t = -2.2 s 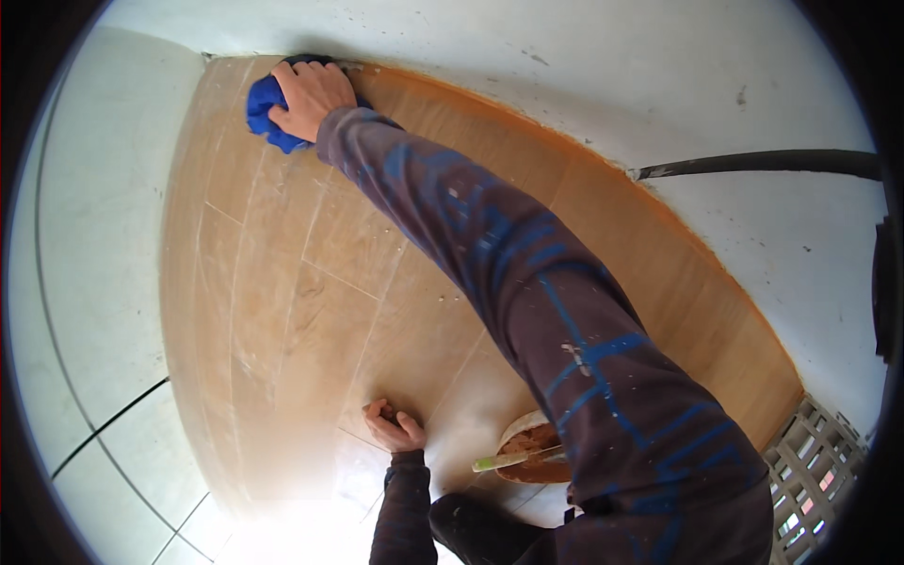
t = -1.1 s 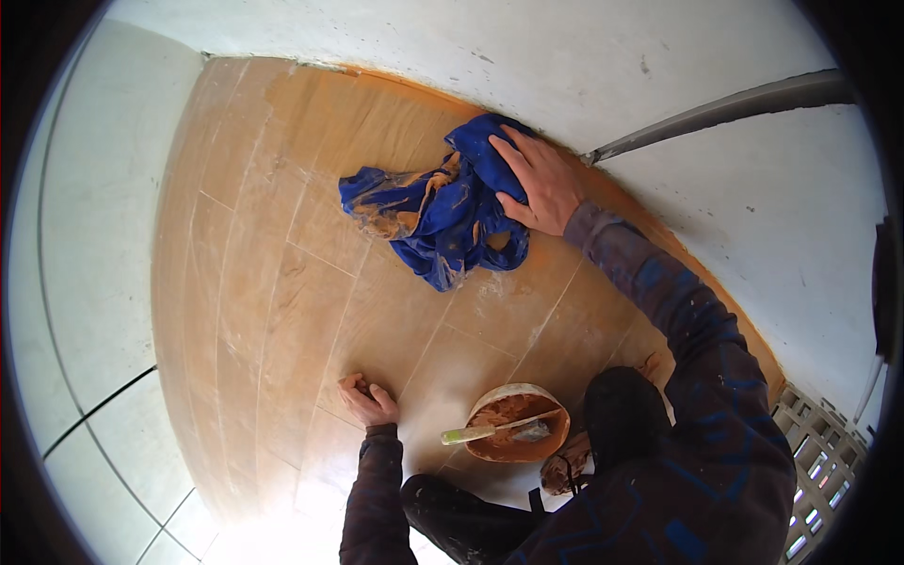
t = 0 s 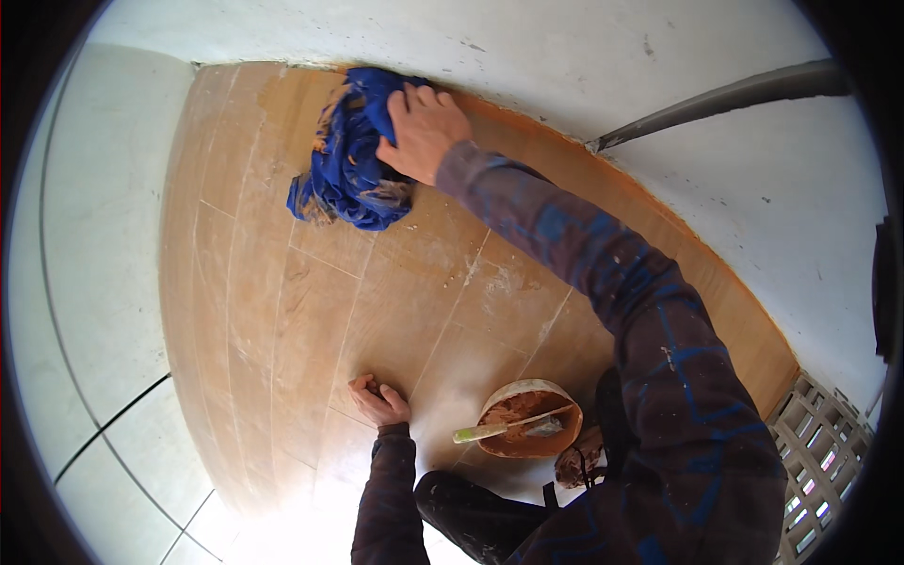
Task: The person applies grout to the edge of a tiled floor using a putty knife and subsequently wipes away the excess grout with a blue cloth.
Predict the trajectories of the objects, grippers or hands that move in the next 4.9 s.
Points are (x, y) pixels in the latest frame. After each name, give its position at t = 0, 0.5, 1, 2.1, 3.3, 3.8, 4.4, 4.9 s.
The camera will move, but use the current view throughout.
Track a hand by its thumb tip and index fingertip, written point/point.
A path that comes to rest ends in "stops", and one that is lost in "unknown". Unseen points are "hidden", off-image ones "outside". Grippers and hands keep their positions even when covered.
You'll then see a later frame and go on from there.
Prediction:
blue cloth: (353, 155) (431, 148) (564, 227) (608, 215) (585, 204) (612, 226) (639, 249) (625, 265)
right hand: (384, 139)/(401, 95) (527, 198)/(540, 160) (691, 299)/(709, 265) (490, 171)/(494, 126) (432, 139)/(426, 109) (479, 164)/(487, 121) (561, 196)/(576, 157) (507, 184)/(490, 146)

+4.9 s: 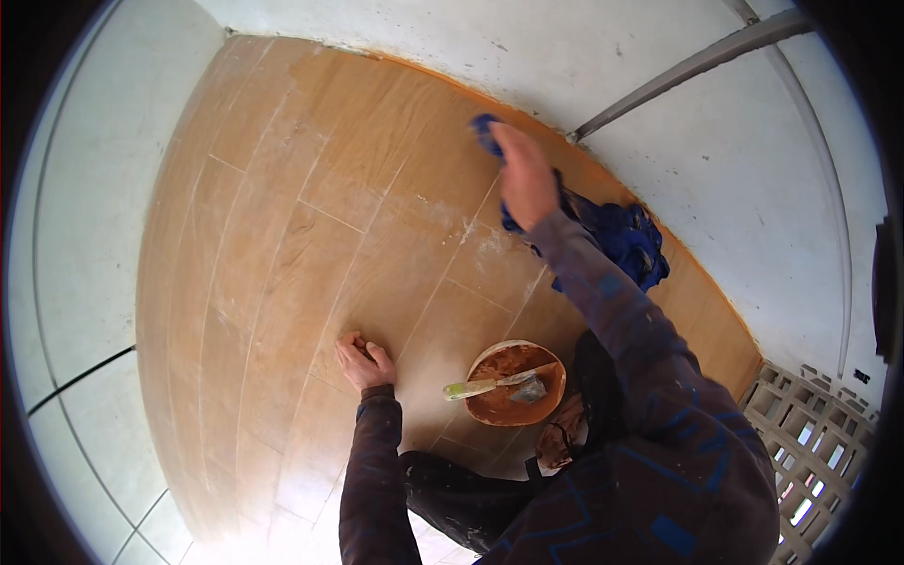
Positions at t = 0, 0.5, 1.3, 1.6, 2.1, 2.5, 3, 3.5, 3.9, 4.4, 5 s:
blue cloth: (600, 229) (610, 229) (623, 246) (617, 239) (639, 303) (629, 266) (623, 287) (648, 320) (659, 338) (641, 308) (663, 345)
left hand: (370, 345)/(358, 335) (368, 347)/(357, 335) (367, 340)/(355, 328) (367, 343)/(356, 331) (370, 334)/(359, 324) (370, 335)/(360, 325) (358, 340)/(346, 328) (353, 326)/(340, 314) (354, 324)/(341, 310) (341, 319)/(329, 305) (324, 323)/(313, 307)
right hand: (505, 161)/(496, 127) (517, 164)/(514, 132) (553, 200)/(546, 165) (543, 174)/(546, 141) (659, 271)/(667, 247) (634, 229)/(637, 200) (620, 251)/(631, 213) (605, 251)/(613, 215) (675, 281)/(693, 259) (633, 234)/(630, 213) (677, 284)/(687, 260)

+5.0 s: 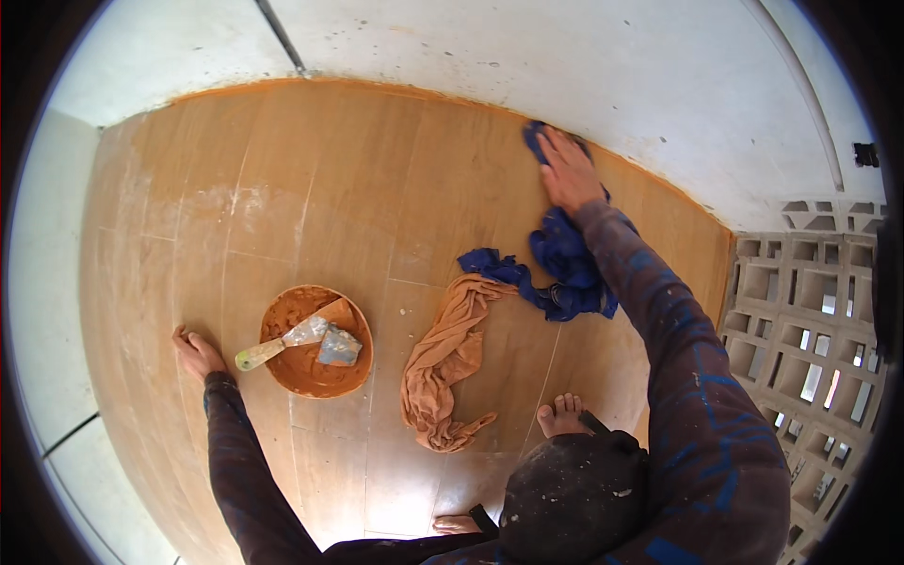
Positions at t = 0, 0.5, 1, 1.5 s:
blue cloth: (562, 251) (603, 262) (586, 262) (371, 169)
left hand: (189, 335)/(180, 323) (201, 358)/(197, 352) (236, 367)/(236, 350) (183, 341)/(176, 341)
right hand: (543, 168)/(541, 135) (677, 241)/(681, 240) (607, 297)/(625, 241) (387, 172)/(379, 109)

